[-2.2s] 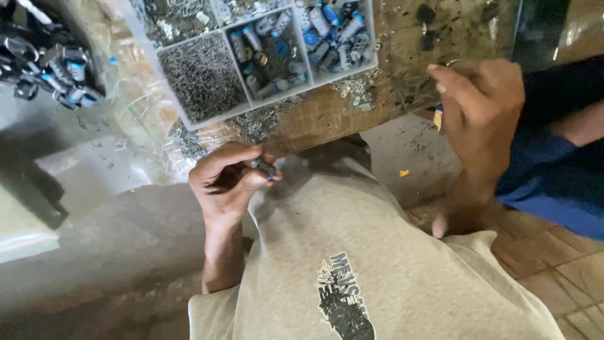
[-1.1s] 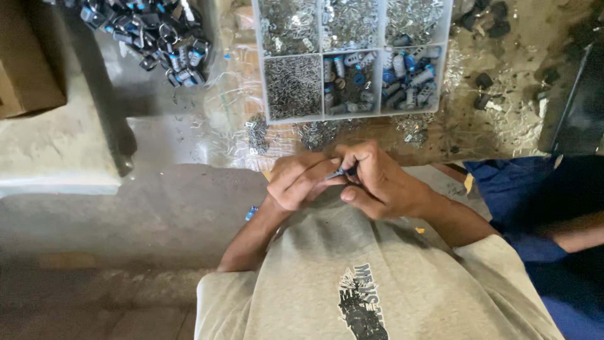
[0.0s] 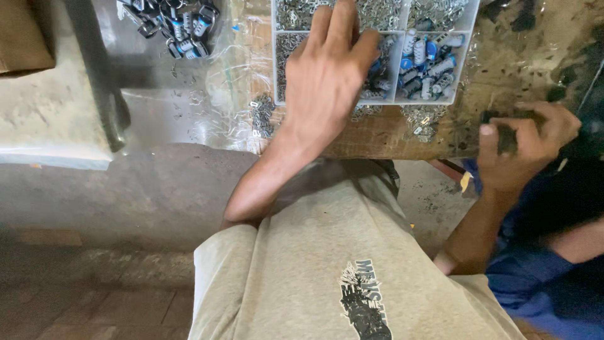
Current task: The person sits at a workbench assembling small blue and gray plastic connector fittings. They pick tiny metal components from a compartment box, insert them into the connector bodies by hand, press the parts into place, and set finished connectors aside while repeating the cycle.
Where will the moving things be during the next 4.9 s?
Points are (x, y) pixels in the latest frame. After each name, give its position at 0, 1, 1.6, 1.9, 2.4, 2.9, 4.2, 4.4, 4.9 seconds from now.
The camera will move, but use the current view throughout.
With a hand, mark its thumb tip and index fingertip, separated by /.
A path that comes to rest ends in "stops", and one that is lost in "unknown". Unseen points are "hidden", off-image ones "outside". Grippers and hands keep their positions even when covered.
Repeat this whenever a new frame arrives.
gray cylinder with blue cap: hidden (361, 78) (250, 75) (268, 77) (290, 82) (301, 89) (271, 85) (262, 89) (284, 87)
left hand: (355, 57)/(358, 47) (365, 85)/(349, 80) (257, 76)/(246, 65) (265, 81)/(257, 55) (285, 88)/(279, 63) (294, 93)/(295, 70) (265, 90)/(259, 69) (257, 91)/(250, 71) (281, 93)/(275, 68)
right hand: (483, 126)/(503, 125) outside (419, 84)/(420, 69) (311, 82)/(325, 74) (305, 78)/(312, 74) (303, 79)/(312, 83) (294, 70)/(309, 61) (303, 68)/(315, 69) (296, 81)/(305, 83)

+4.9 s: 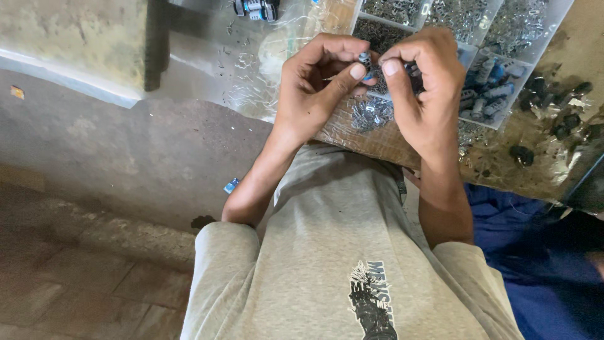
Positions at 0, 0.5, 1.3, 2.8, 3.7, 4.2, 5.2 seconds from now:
gray cylinder with blue cap: (364, 66) (371, 72) (372, 76) (368, 78) (369, 76) (337, 87) (385, 174)
left hand: (360, 71)/(363, 45) (362, 73)/(367, 47) (364, 77)/(370, 55) (361, 77)/(363, 55) (362, 81)/(363, 64) (330, 89)/(328, 71) (379, 175)/(386, 159)
right hand: (386, 61)/(392, 66) (381, 67)/(390, 74) (388, 65)/(393, 73) (385, 69)/(398, 80) (372, 76)/(386, 77) (590, 153)/(582, 157) (406, 175)/(413, 170)

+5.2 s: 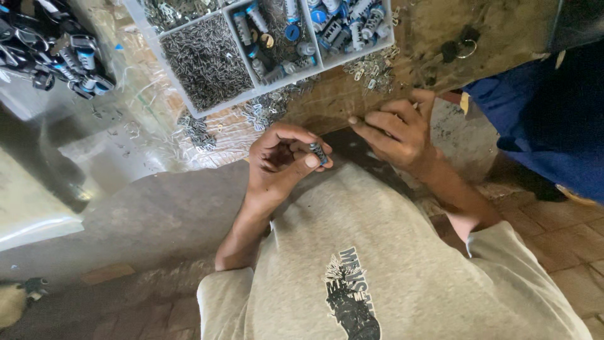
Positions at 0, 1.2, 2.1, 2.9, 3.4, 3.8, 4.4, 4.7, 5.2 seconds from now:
gray cylinder with blue cap: (319, 154) (348, 156) (320, 131) (286, 148) (299, 144) (298, 147) (302, 142) (303, 143) (294, 144)
left hand: (315, 158)/(311, 139) (346, 166)/(349, 148) (320, 141)/(317, 120) (283, 152)/(278, 134) (296, 150)/(293, 133) (296, 154)/(294, 140) (298, 149)/(296, 133) (301, 150)/(297, 135) (291, 148)/(291, 133)
right hand: (353, 129)/(352, 125) (368, 137)/(378, 101) (326, 138)/(331, 131) (324, 133)/(320, 132) (299, 137)/(300, 138) (314, 139)/(316, 96) (310, 137)/(315, 133) (309, 148)/(314, 144) (321, 131)/(312, 123)

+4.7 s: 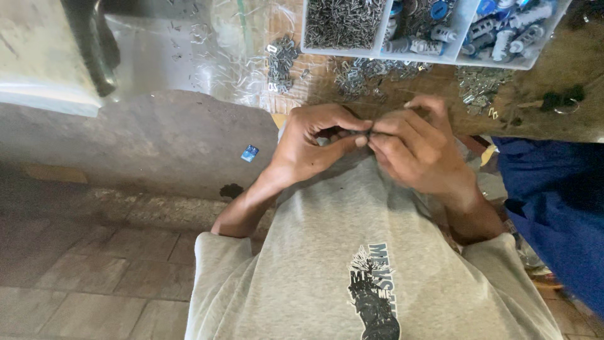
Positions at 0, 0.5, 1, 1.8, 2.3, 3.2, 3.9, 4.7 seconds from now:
gray cylinder with blue cap: (366, 134) (359, 131) (364, 139) (292, 119) (339, 138) (374, 138) (383, 128) hidden
black-headed key with ring: (551, 101) (551, 101) (551, 101) (551, 101) (551, 101) (544, 128) (402, 127) hidden
left hand: (360, 140)/(365, 124) (356, 134)/(361, 120) (363, 135)/(370, 119) (288, 119)/(284, 102) (333, 138)/(337, 120) (374, 149)/(364, 134) (372, 140)/(388, 118) (364, 76)/(359, 63)
right hand: (368, 141)/(378, 139) (380, 129)/(378, 119) (374, 133)/(395, 145) (323, 123)/(322, 111) (346, 150)/(364, 151) (535, 112)/(557, 116) (378, 155)/(413, 113) outside

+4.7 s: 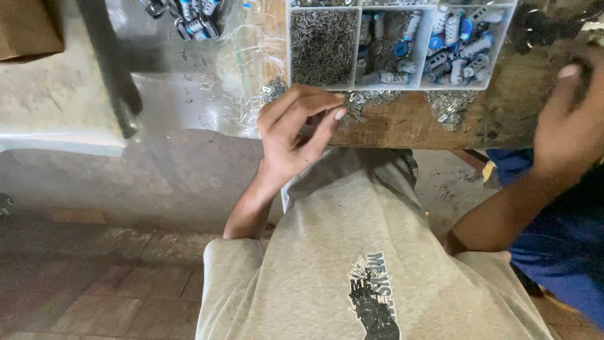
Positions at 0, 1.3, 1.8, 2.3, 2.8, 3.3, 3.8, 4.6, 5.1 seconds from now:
gray cylinder with blue cap: hidden (293, 69) (316, 69) (325, 69) (328, 71) (329, 73) (320, 72) (291, 71) (319, 72)
left hand: (346, 108)/(339, 98) (287, 74)/(278, 60) (311, 73)/(305, 55) (318, 73)/(314, 52) (321, 75)/(319, 54) (321, 76)/(319, 55) (312, 79)/(306, 61) (285, 75)/(275, 61) (311, 77)/(307, 60)
right hand: (574, 87)/(591, 69) (336, 61)/(344, 48) (330, 56)/(346, 53) (336, 60)/(341, 63) (339, 65)/(346, 68) (339, 74)/(347, 74) (336, 66)/(349, 65) (330, 51)/(337, 43) (340, 62)/(347, 64)

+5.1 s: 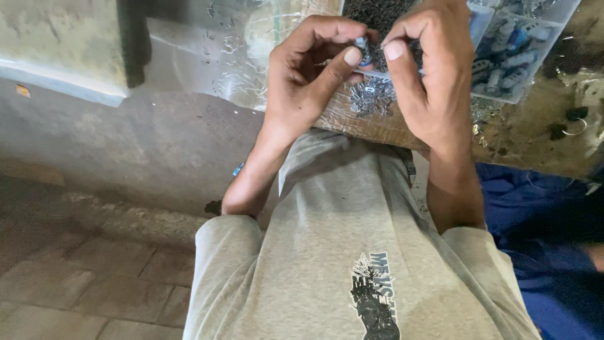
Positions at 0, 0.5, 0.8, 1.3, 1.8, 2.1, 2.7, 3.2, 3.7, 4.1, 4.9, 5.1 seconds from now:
gray cylinder with blue cap: (362, 51) (374, 62) (374, 63) (371, 60) (367, 59) (365, 58) (368, 52) (370, 52) (370, 57) (346, 50) (382, 144) (394, 156)
left hand: (353, 54)/(353, 35) (367, 63)/(369, 42) (367, 65)/(370, 44) (365, 59)/(368, 38) (361, 60)/(366, 39) (359, 57)/(366, 34) (356, 51)/(360, 34) (360, 54)/(360, 35) (361, 58)/(364, 41) (319, 43)/(334, 30) (378, 144)/(378, 126) (387, 156)/(393, 139)
right hand: (391, 43)/(396, 47) (395, 45)/(399, 54) (394, 43)/(401, 54) (388, 55)/(396, 57) (376, 56)/(389, 59) (378, 54)/(389, 57) (411, 32)/(412, 42) (389, 45)/(392, 54) (380, 48)/(392, 54) outside (507, 157)/(520, 152) (460, 161)/(477, 150)

